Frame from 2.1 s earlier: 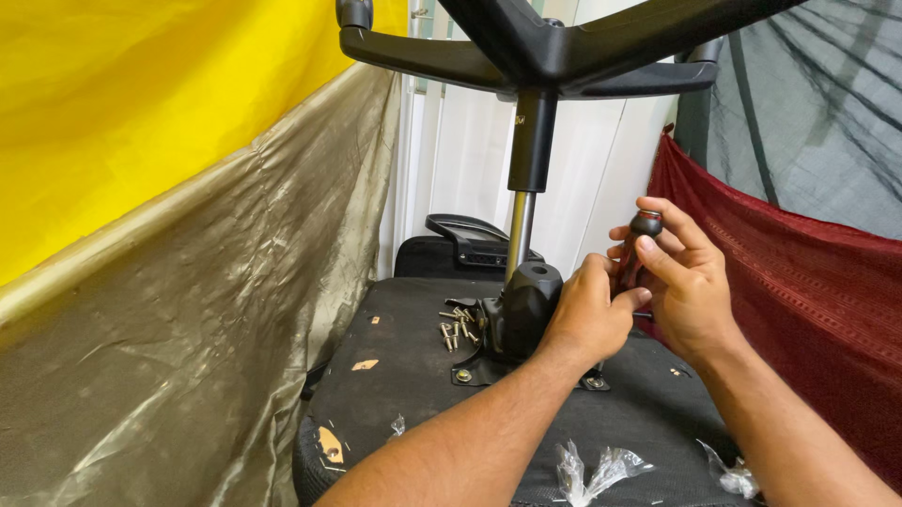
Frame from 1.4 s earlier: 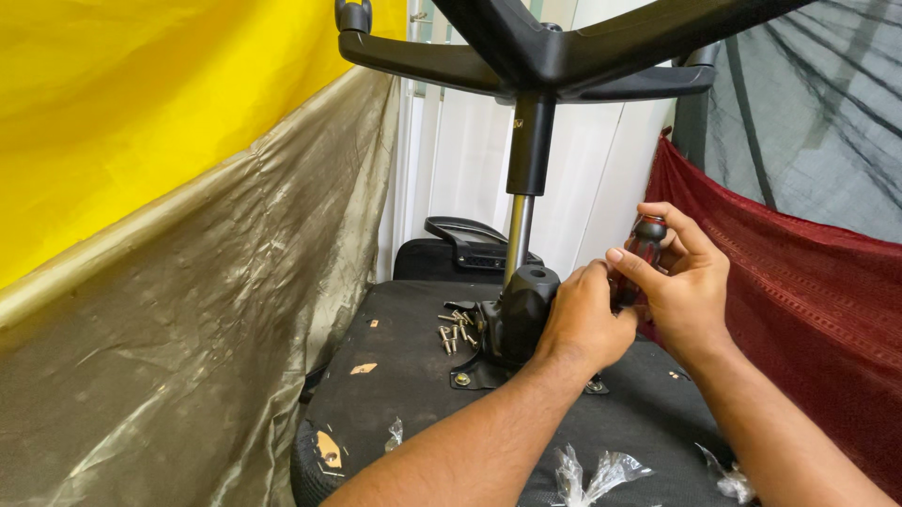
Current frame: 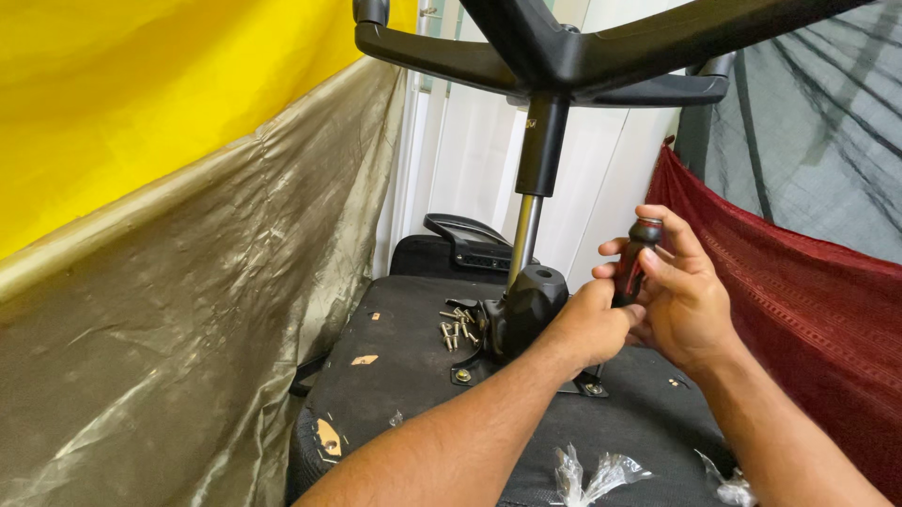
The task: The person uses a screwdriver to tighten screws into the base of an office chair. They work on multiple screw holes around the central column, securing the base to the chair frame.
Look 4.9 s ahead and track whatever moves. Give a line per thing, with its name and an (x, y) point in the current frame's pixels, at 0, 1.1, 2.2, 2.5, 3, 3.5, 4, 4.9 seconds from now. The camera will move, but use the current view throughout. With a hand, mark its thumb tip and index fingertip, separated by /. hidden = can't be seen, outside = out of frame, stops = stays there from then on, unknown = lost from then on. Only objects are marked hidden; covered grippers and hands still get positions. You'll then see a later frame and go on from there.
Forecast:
left hand: (637, 310)/(637, 304) (627, 306)/(631, 288) (618, 299)/(612, 281) (622, 300)/(611, 280) (631, 305)/(605, 285) (614, 301)/(606, 273) (630, 309)/(616, 281) (614, 303)/(593, 264)
right hand: (646, 254)/(643, 209) (644, 259)/(647, 211) (635, 256)/(654, 203) (642, 254)/(644, 211) (611, 255)/(643, 217) (633, 252)/(640, 216) (621, 258)/(640, 222) (644, 253)/(638, 216)

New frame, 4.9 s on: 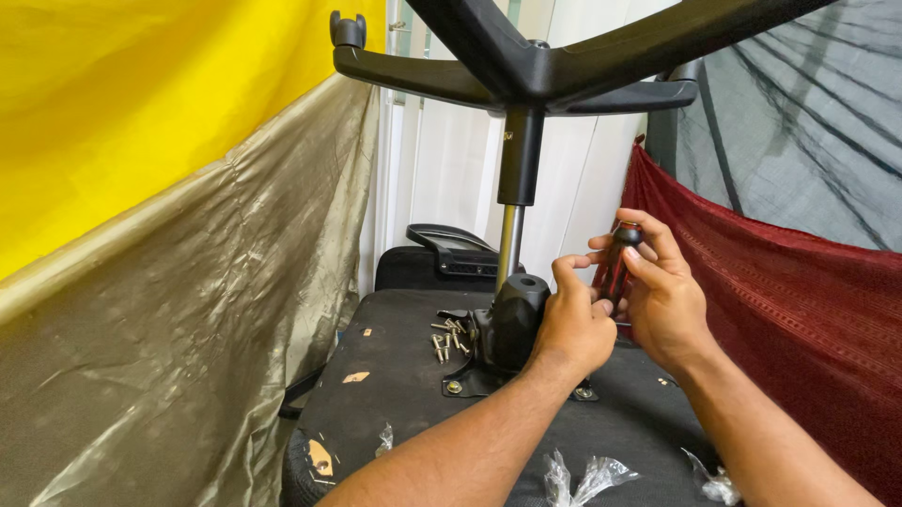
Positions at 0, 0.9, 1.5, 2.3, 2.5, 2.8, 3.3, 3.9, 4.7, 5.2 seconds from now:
left hand: (604, 303)/(582, 265) (618, 308)/(589, 285) (605, 303)/(598, 281) (624, 307)/(588, 269) (620, 303)/(585, 244) (628, 315)/(595, 263) (612, 309)/(586, 261) (618, 313)/(585, 280) (612, 319)/(587, 283) (605, 306)/(579, 282)
right hand: (631, 253)/(622, 217) (588, 261)/(616, 220) (620, 259)/(623, 220) (614, 250)/(614, 214) (617, 254)/(614, 213) (601, 254)/(625, 226) (631, 246)/(630, 215) (587, 269)/(613, 222) (596, 257)/(621, 220) (601, 239)/(606, 217)

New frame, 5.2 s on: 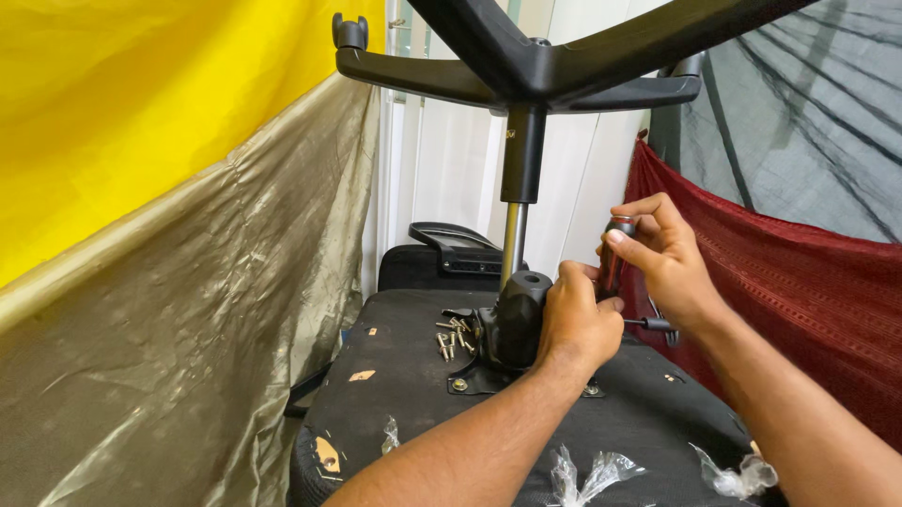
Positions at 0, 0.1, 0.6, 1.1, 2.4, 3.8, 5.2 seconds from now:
left hand: (614, 301)/(587, 277) (606, 301)/(584, 276) (619, 301)/(594, 276) (605, 306)/(596, 278) (615, 309)/(601, 280) (611, 301)/(593, 305) (616, 301)/(594, 299)
right hand: (610, 233)/(614, 211) (621, 238)/(621, 211) (593, 247)/(634, 220) (607, 254)/(632, 217) (630, 248)/(621, 211) (613, 250)/(591, 212) (616, 240)/(605, 209)

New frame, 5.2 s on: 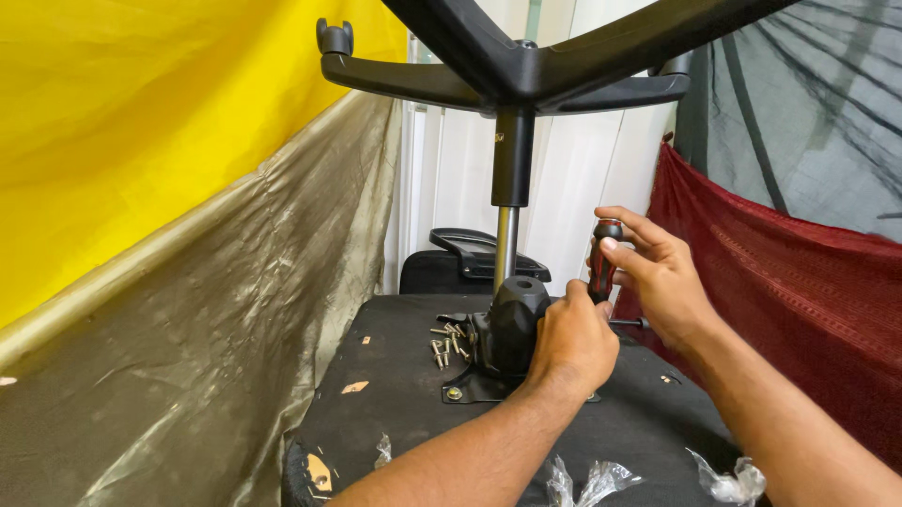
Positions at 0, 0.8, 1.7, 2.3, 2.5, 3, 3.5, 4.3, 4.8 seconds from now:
left hand: (607, 306)/(586, 304) (621, 309)/(588, 298) (597, 308)/(600, 302) (609, 305)/(588, 296) (607, 304)/(592, 296) (600, 309)/(575, 276) (614, 302)/(601, 295) (611, 304)/(585, 288) (605, 304)/(577, 265)
right hand: (605, 245)/(595, 214) (584, 252)/(594, 219) (615, 255)/(606, 215) (571, 264)/(589, 221) (585, 252)/(587, 217) (602, 249)/(580, 216) (587, 257)/(588, 226) (580, 244)/(587, 219) (604, 254)/(582, 216)

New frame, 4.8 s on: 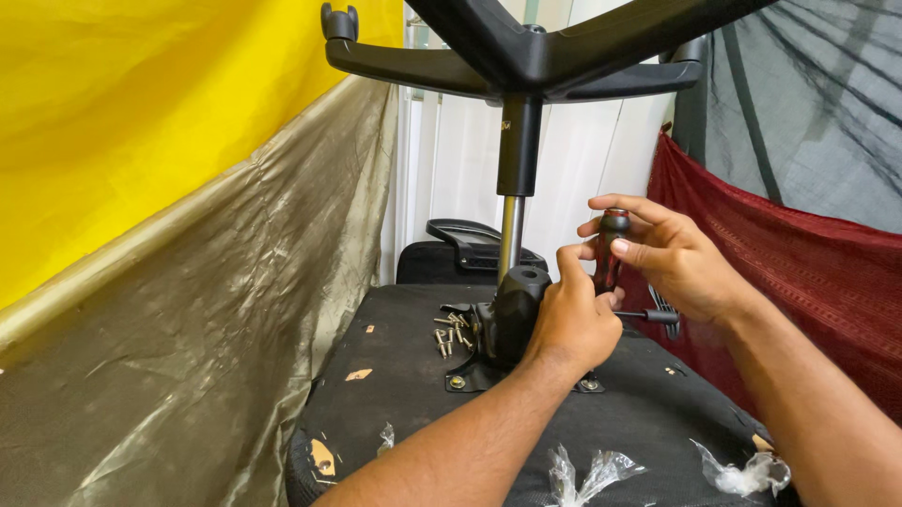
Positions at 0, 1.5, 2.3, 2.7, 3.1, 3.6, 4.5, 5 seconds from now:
left hand: (613, 294)/(585, 255) (599, 291)/(576, 251) (601, 302)/(584, 274) (613, 298)/(586, 267) (599, 303)/(576, 261) (594, 308)/(580, 265) (599, 303)/(585, 278) (596, 305)/(583, 283)
right hand: (614, 244)/(591, 205) (603, 245)/(596, 202) (580, 248)/(605, 207) (592, 240)/(594, 203) (609, 254)/(595, 207) (594, 257)/(598, 214) (607, 257)/(592, 210) (596, 257)/(589, 214)

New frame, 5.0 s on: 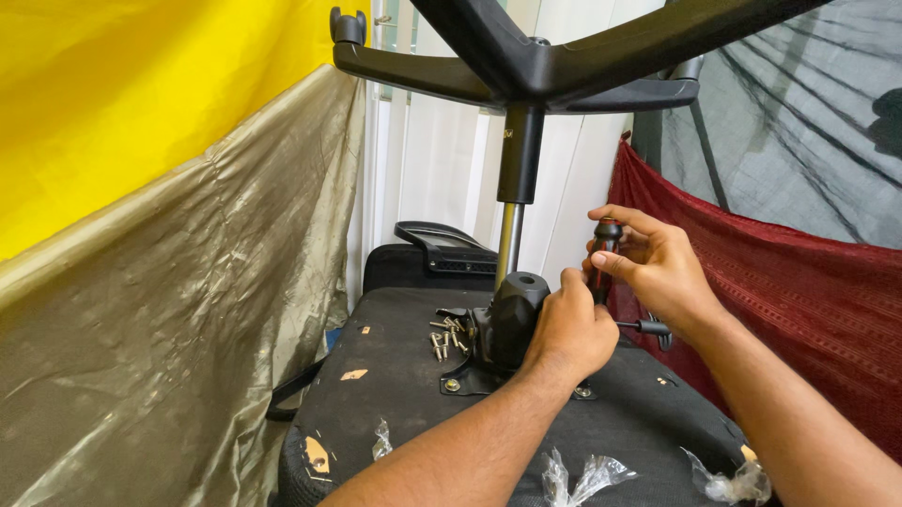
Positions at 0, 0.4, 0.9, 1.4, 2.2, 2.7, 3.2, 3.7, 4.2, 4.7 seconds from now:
left hand: (595, 308)/(580, 285) (595, 308)/(583, 290) (598, 311)/(578, 284) (593, 314)/(582, 294) (590, 317)/(582, 295) (605, 354)/(585, 328) (596, 355)/(591, 328) (592, 365)/(580, 318) (582, 366)/(591, 336) (588, 361)/(610, 346)
right hand: (596, 260)/(588, 217) (589, 258)/(598, 218) (601, 261)/(585, 212) (594, 263)/(591, 217) (600, 265)/(588, 209) (591, 267)/(585, 218) (587, 256)/(581, 207) (591, 267)/(585, 213) (601, 275)/(614, 220) (590, 275)/(605, 216)

